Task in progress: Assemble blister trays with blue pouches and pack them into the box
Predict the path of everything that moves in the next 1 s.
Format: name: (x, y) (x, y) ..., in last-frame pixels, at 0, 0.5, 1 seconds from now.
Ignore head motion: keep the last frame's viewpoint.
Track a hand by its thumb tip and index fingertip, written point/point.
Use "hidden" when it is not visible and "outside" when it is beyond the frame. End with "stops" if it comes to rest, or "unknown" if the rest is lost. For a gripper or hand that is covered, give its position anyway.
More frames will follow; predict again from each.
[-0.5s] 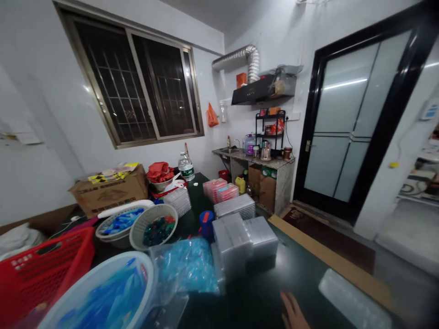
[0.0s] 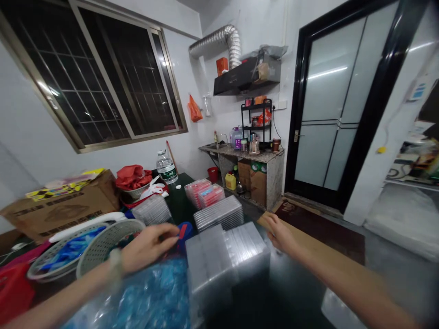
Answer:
right hand: (270, 232)/(262, 218) (229, 215)/(223, 199) (233, 220)/(223, 201)

